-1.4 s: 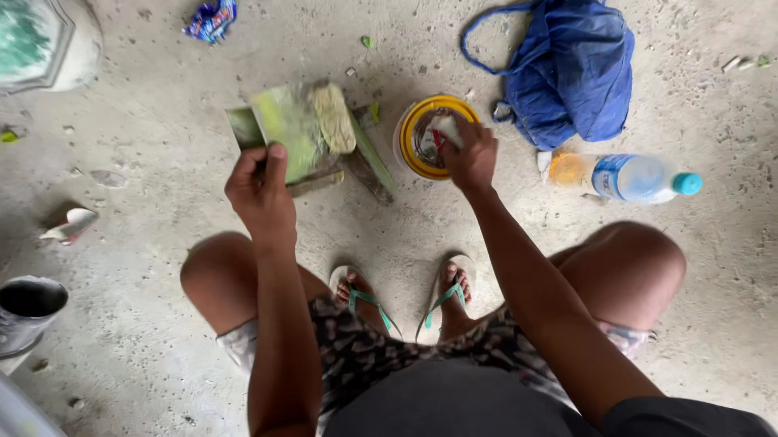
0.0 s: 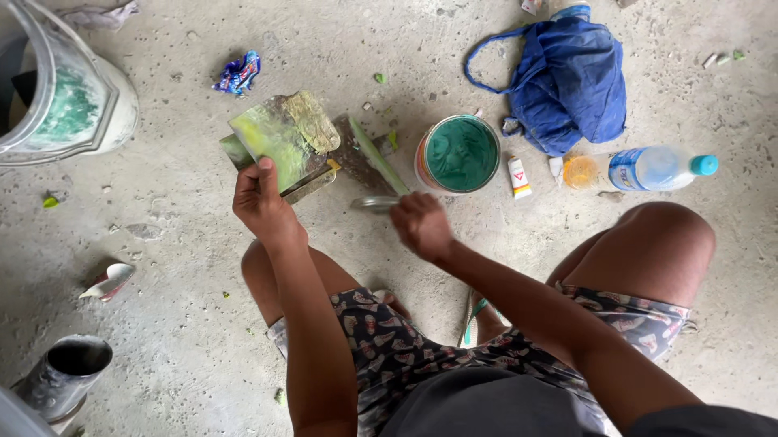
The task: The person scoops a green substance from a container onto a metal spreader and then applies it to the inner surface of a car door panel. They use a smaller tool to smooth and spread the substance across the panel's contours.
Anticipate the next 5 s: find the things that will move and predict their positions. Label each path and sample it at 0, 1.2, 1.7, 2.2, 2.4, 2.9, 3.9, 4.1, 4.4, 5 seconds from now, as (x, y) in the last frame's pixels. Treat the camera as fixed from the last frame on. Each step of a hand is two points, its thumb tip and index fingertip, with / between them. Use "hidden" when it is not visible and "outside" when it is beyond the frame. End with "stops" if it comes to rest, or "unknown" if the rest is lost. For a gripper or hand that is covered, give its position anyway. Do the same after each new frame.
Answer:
yellow-rimmed can lid: (378, 204) hidden hidden (403, 213) stops
metal spreader with straight strip handle: (247, 158) (416, 201) (388, 213) (373, 207) (372, 208) (408, 198) (490, 214) (499, 218) (473, 209) (366, 194)
metal spreader with thick wrapped grip: (286, 137) (448, 218) (522, 146) (442, 156) (445, 155) (492, 142) (553, 175) (562, 169) (532, 153) (445, 158)
left hand: (265, 161)/(272, 170) (409, 201)/(410, 208) (385, 226)/(372, 193) (373, 216)/(359, 204) (369, 214)/(358, 203) (397, 207)/(379, 188) (489, 219)/(473, 168) (491, 223)/(483, 182) (453, 224)/(450, 196) (361, 210)/(330, 188)
right hand: (397, 223)/(399, 224) (452, 212)/(454, 206) (522, 145)/(528, 141) (446, 164)/(446, 168) (449, 164)/(452, 167) (499, 146)/(496, 129) (581, 203)/(545, 202) (592, 198)/(554, 194) (557, 167)/(526, 159) (451, 165)/(449, 165)

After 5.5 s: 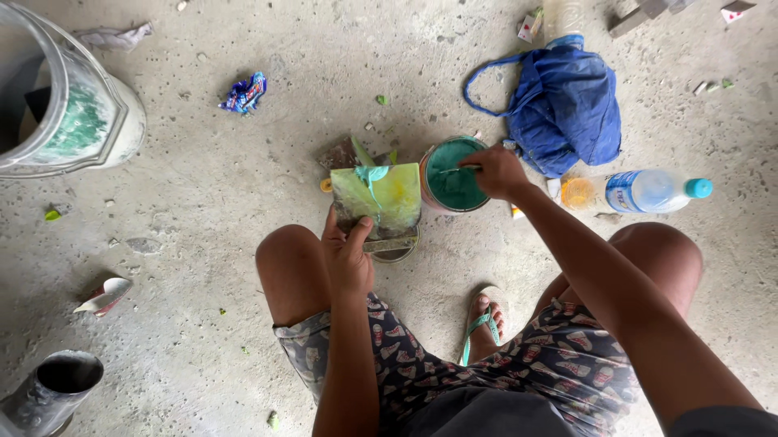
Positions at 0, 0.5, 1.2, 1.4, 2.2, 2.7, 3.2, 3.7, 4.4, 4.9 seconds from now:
metal spreader with straight strip handle: (377, 204) (472, 212) (502, 225) (477, 211) (465, 212) (459, 209) (451, 212) (490, 222) (460, 186) (496, 237)
metal spreader with thick wrapped grip: (464, 168) (544, 184) (565, 167) (591, 163) (606, 197) (613, 174) (605, 200) (589, 169) (537, 177) (535, 184)
left hand: (375, 216)/(347, 191) (462, 219)/(441, 176) (486, 229)/(471, 183) (457, 223)/(454, 190) (443, 226)/(434, 196) (442, 220)/(431, 185) (439, 221)/(428, 186) (471, 234)/(474, 203) (456, 219)/(431, 177) (483, 244)/(486, 205)
right hand: (476, 168)/(459, 166) (572, 205)/(566, 196) (582, 178)/(562, 184) (581, 169)/(570, 158) (612, 209)/(620, 193) (621, 202)/(628, 175) (611, 212)/(615, 202) (609, 166)/(603, 163) (547, 179)/(548, 187) (544, 182)/(545, 188)

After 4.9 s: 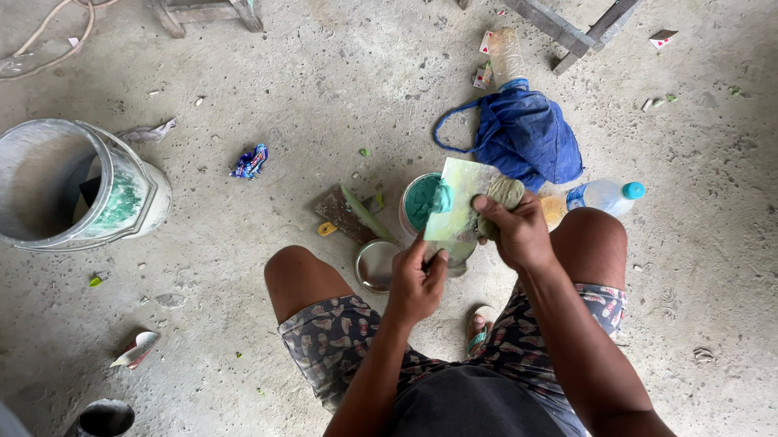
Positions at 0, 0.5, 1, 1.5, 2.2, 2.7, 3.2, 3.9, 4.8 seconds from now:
yellow-rimmed can lid: (378, 265) (378, 265) (378, 265) (378, 265) (378, 265) (378, 265) (378, 265) (378, 265) (383, 288)
metal spreader with straight strip handle: (450, 250) (425, 233) (424, 235) (411, 236) (424, 241) (407, 229) (352, 170) (393, 239) (370, 258)
metal spreader with thick wrapped grip: (469, 203) (473, 201) (524, 196) (495, 210) (526, 165) (509, 185) (461, 151) (428, 225) (327, 243)
left hand: (441, 258)/(438, 225) (418, 243)/(404, 210) (410, 243)/(390, 210) (404, 245)/(382, 212) (409, 256)/(404, 229) (396, 238)/(374, 204) (342, 187)/(327, 160) (389, 257)/(374, 230) (367, 269)/(344, 246)
right hand: (476, 200)/(478, 204) (499, 214)/(473, 219) (521, 197)/(513, 189) (494, 208)/(478, 211) (546, 170)/(535, 173) (518, 193)/(508, 186) (472, 156)/(474, 139) (458, 234)/(436, 236) (393, 261)/(387, 238)

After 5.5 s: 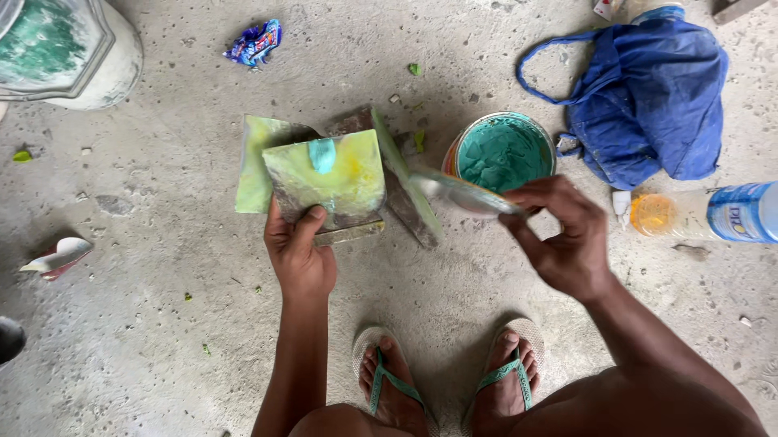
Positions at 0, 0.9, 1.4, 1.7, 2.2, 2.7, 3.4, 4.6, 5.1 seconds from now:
yellow-rimmed can lid: (468, 194) (503, 158) stops
small white hardener tube: (567, 210) (567, 210) (567, 210) (539, 217) (499, 237) (448, 198) (453, 195) (514, 169) (501, 167)
metal spreader with straight strip handle: (326, 182) (375, 187) (414, 206) (413, 209) (391, 217) (395, 214) (402, 213) (395, 193) (586, 252)
metal spreader with thick wrapped grip: (264, 158) (320, 153) (356, 164) (354, 167) (334, 186) (343, 185) (358, 185) (338, 163) (531, 171)
left hand: (320, 225)/(292, 197) (367, 217)/(342, 182) (406, 223)/(372, 176) (405, 226)/(375, 176) (388, 235)/(364, 193) (388, 236)/(365, 195) (390, 238)/(375, 201) (385, 216)/(363, 181) (541, 285)/(539, 206)
right hand: (498, 218)/(503, 199) (549, 180)/(546, 175) (550, 212)/(569, 197) (531, 230)/(542, 205) (487, 244)/(467, 237) (438, 205)/(449, 221) (444, 200)/(451, 214) (512, 187)/(517, 153) (582, 206)/(576, 175)

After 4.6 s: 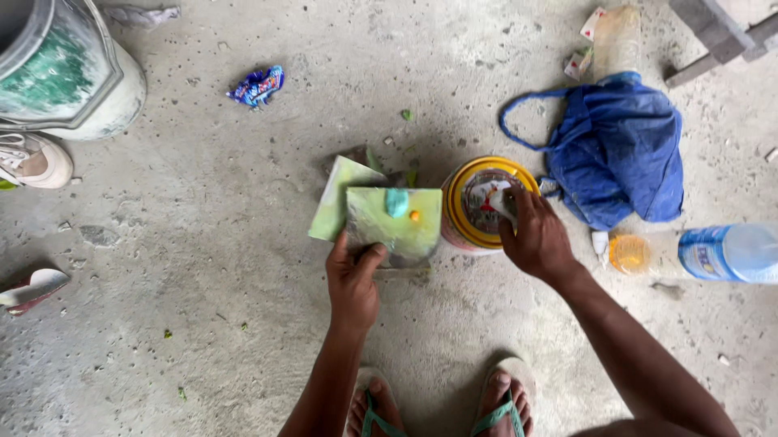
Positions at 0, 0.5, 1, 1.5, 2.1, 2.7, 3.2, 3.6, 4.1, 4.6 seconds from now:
metal spreader with straight strip handle: (393, 223) (579, 276) hidden hidden hidden hidden hidden hidden hidden hidden
metal spreader with thick wrapped grip: (339, 194) (522, 204) hidden hidden hidden hidden hidden hidden hidden hidden
left hand: (383, 245)/(362, 212) (540, 308)/(534, 235) unknown
right hand: (501, 221)/(505, 189) (570, 237)/(563, 209) unknown

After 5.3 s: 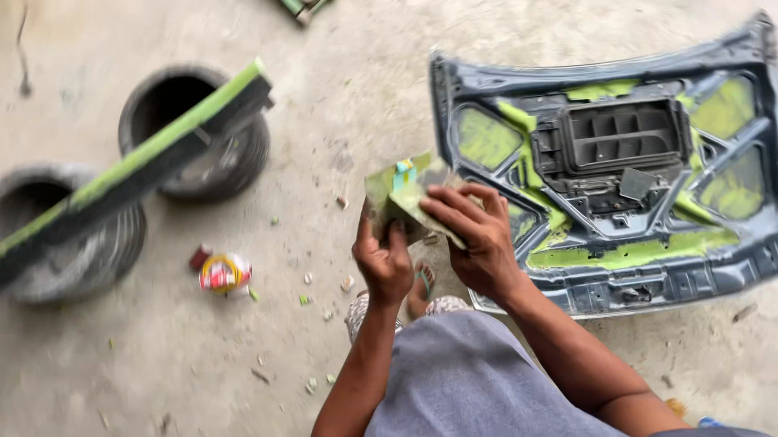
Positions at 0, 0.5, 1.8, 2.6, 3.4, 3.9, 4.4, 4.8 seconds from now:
metal spreader with straight strip handle: (391, 198) (437, 87) (485, 221) (458, 228) (460, 230) (453, 232) (453, 239) (462, 234)
metal spreader with thick wrapped grip: (428, 204) (474, 87) (494, 238) (472, 244) (465, 256) (463, 250) (466, 258) (466, 279)
left hand: (397, 221)/(379, 191) (433, 107)/(435, 77) (478, 226)/(490, 216) (452, 227)/(461, 223) (446, 233)/(466, 226) (443, 234)/(461, 229) (443, 234)/(457, 230) (452, 229)/(468, 225)
right hand: (439, 220)/(424, 206) (472, 104)/(466, 86) (486, 243)/(492, 233) (468, 254)/(467, 245) (468, 256)/(467, 258) (456, 263)/(456, 247) (465, 263)/(462, 259) (474, 284)/(475, 283)

